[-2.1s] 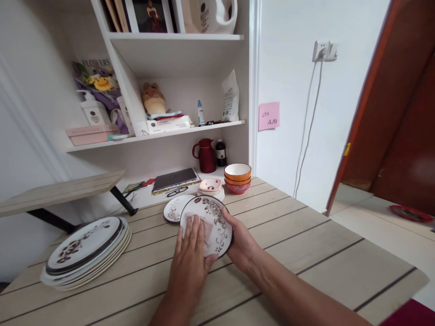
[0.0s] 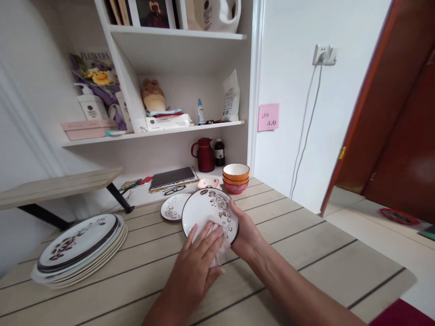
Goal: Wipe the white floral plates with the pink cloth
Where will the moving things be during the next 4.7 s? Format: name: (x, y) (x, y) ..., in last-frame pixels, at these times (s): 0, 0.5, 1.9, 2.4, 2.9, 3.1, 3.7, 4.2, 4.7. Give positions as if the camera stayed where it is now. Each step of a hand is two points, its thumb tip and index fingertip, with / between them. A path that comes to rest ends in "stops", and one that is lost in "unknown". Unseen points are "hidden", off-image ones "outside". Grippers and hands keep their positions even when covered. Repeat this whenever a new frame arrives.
white floral plate with dark rim: (210, 221) (205, 228) (210, 221) (201, 235) (210, 221) (203, 230) (190, 257) (195, 250) (207, 227)
pink cloth: (215, 239) (196, 232) (212, 236) (201, 235) (205, 234) (196, 233) (208, 251) (191, 229) (205, 240)
left hand: (225, 273)/(226, 237) (210, 254)/(197, 221) (227, 275)/(226, 237) (217, 266)/(206, 226) (220, 265)/(212, 228) (211, 253)/(198, 221) (218, 267)/(212, 228) (190, 238)/(191, 217) (211, 255)/(210, 230)
right hand: (228, 200)/(210, 205) (220, 207)/(205, 209) (228, 201)/(210, 205) (216, 211)/(200, 215) (227, 201)/(210, 204) (220, 207)/(204, 210) (206, 222)/(190, 229) (209, 218)/(194, 225) (222, 209)/(208, 210)

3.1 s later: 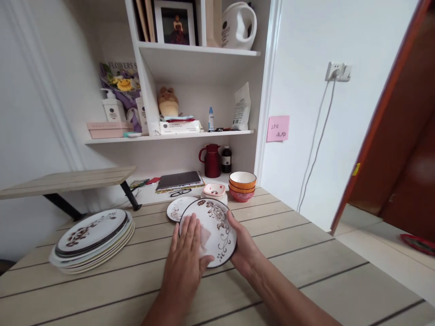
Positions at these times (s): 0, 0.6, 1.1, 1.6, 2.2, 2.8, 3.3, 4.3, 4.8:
white floral plate with dark rim: (208, 233) (193, 258) (199, 251) (212, 231) (207, 236) (211, 232) (196, 257) (204, 246) (199, 250)
pink cloth: (201, 235) (211, 254) (196, 230) (209, 243) (198, 239) (206, 240) (193, 236) (193, 237) (208, 249)
left hand: (214, 256)/(204, 224) (221, 271)/(216, 232) (195, 240)/(197, 219) (213, 259)/(214, 233) (199, 246)/(196, 221) (201, 245)/(206, 239) (186, 238)/(191, 228) (184, 239)/(185, 236) (200, 245)/(199, 238)
right hand: (226, 212)/(209, 214) (211, 225)/(195, 231) (214, 222)/(199, 227) (227, 214)/(214, 214) (222, 219)/(208, 219) (225, 216)/(211, 218) (211, 226)/(196, 233) (217, 223)/(203, 227) (213, 225)/(199, 232)

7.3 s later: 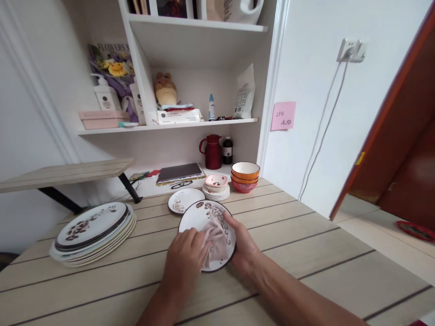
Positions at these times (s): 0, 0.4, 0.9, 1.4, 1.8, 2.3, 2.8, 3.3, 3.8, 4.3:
white floral plate with dark rim: (207, 235) (198, 257) (207, 237) (201, 250) (209, 237) (205, 249) (201, 242) (195, 239) (193, 236) (198, 240)
pink cloth: (215, 240) (201, 232) (215, 241) (200, 229) (206, 222) (201, 238) (198, 237) (189, 231) (206, 232) (189, 224)
left hand: (207, 241)/(205, 241) (194, 231)/(191, 230) (205, 240)/(203, 243) (192, 229)/(187, 219) (162, 219)/(177, 213) (180, 226)/(202, 220) (181, 228)/(197, 223) (179, 226)/(195, 220) (175, 226)/(191, 220) (179, 225)/(194, 221)
right hand: (221, 213)/(207, 220) (209, 223)/(197, 232) (221, 217)/(208, 221) (214, 222)/(200, 228) (223, 212)/(207, 218) (214, 218)/(204, 228) (219, 214)/(226, 196) (190, 247)/(187, 222) (206, 232)/(203, 227) (198, 231)/(191, 228)

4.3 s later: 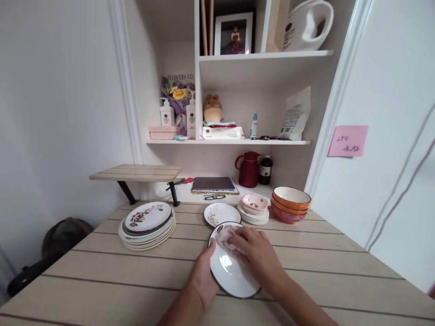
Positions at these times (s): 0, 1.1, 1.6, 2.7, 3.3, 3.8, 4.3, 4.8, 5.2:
pink cloth: (228, 239) (243, 287) (249, 239) (254, 254) (225, 250) (254, 255) (231, 228) (252, 277) (247, 240)
right hand: (237, 250)/(230, 244) (239, 287)/(234, 277) (250, 237)/(245, 229) (258, 255)/(248, 252) (228, 277)/(218, 272) (259, 260)/(250, 262) (231, 268)/(219, 247) (262, 289)/(240, 266) (248, 240)/(242, 236)

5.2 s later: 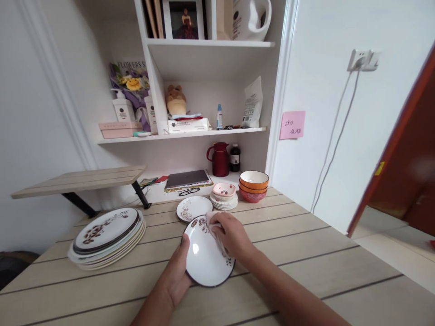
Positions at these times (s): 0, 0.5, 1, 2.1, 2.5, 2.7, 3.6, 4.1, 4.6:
pink cloth: (215, 229) (199, 269) (221, 244) (209, 230) (197, 252) (209, 271) (199, 255) (207, 228) (223, 289)
right hand: (216, 229)/(210, 227) (203, 282)/(188, 254) (222, 237)/(215, 229) (213, 239)/(206, 228) (203, 272)/(192, 269) (220, 278)/(211, 282) (206, 274)/(197, 281) (213, 238)/(206, 236) (219, 293)/(212, 288)

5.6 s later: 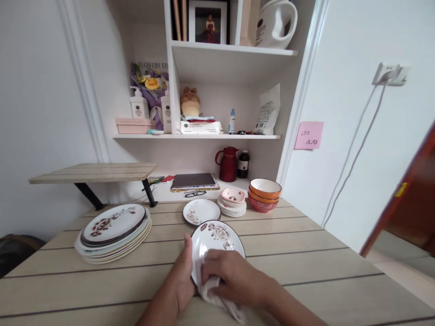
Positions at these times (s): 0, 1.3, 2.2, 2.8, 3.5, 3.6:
pink cloth: (216, 292) (206, 241) (212, 256) (214, 245) (242, 273) (239, 257)
right hand: (214, 293)/(206, 284) (208, 253)/(202, 247) (207, 259)/(202, 250) (217, 241)/(210, 225) (250, 270)/(235, 283) (247, 254)/(232, 260)

